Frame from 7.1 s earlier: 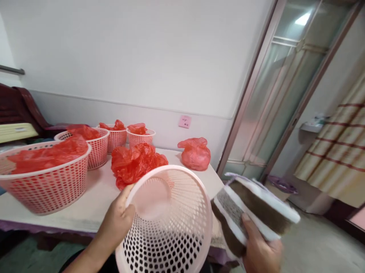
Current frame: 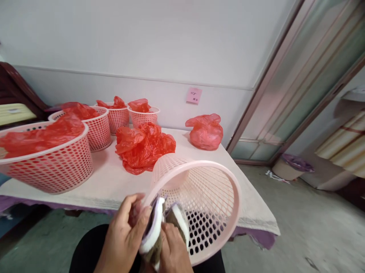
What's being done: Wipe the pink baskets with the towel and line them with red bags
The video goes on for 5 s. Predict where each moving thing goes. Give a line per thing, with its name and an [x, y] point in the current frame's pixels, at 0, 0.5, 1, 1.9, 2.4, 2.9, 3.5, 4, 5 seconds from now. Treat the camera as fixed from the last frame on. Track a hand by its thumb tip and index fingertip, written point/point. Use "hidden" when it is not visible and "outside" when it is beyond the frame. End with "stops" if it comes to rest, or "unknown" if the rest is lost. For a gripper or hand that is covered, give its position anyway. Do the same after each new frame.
pink plastic basket: [191, 206] [191, 210] [190, 214] [187, 217] [199, 222] [193, 218] [196, 215] [184, 218] [186, 225]
brown and white striped towel: [164, 229] [163, 224] [162, 219] [164, 237] [173, 223] [176, 235] [171, 234] [181, 238] [178, 211]
right hand: [152, 249]/[153, 222] [164, 203]/[159, 196] [160, 225]/[158, 225] [149, 253]/[149, 247] [178, 233]/[173, 229] [185, 243]/[181, 246] [162, 253]/[160, 250] [173, 270]/[184, 269] [185, 210]/[182, 210]

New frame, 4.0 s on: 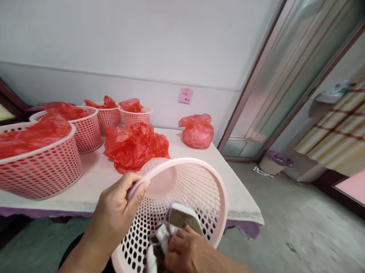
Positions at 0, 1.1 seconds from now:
pink plastic basket: [172, 212] [176, 220]
brown and white striped towel: [173, 234] [170, 209]
left hand: [145, 184]/[144, 187] [130, 212]/[129, 203]
right hand: [165, 265]/[175, 263] [176, 207]/[174, 207]

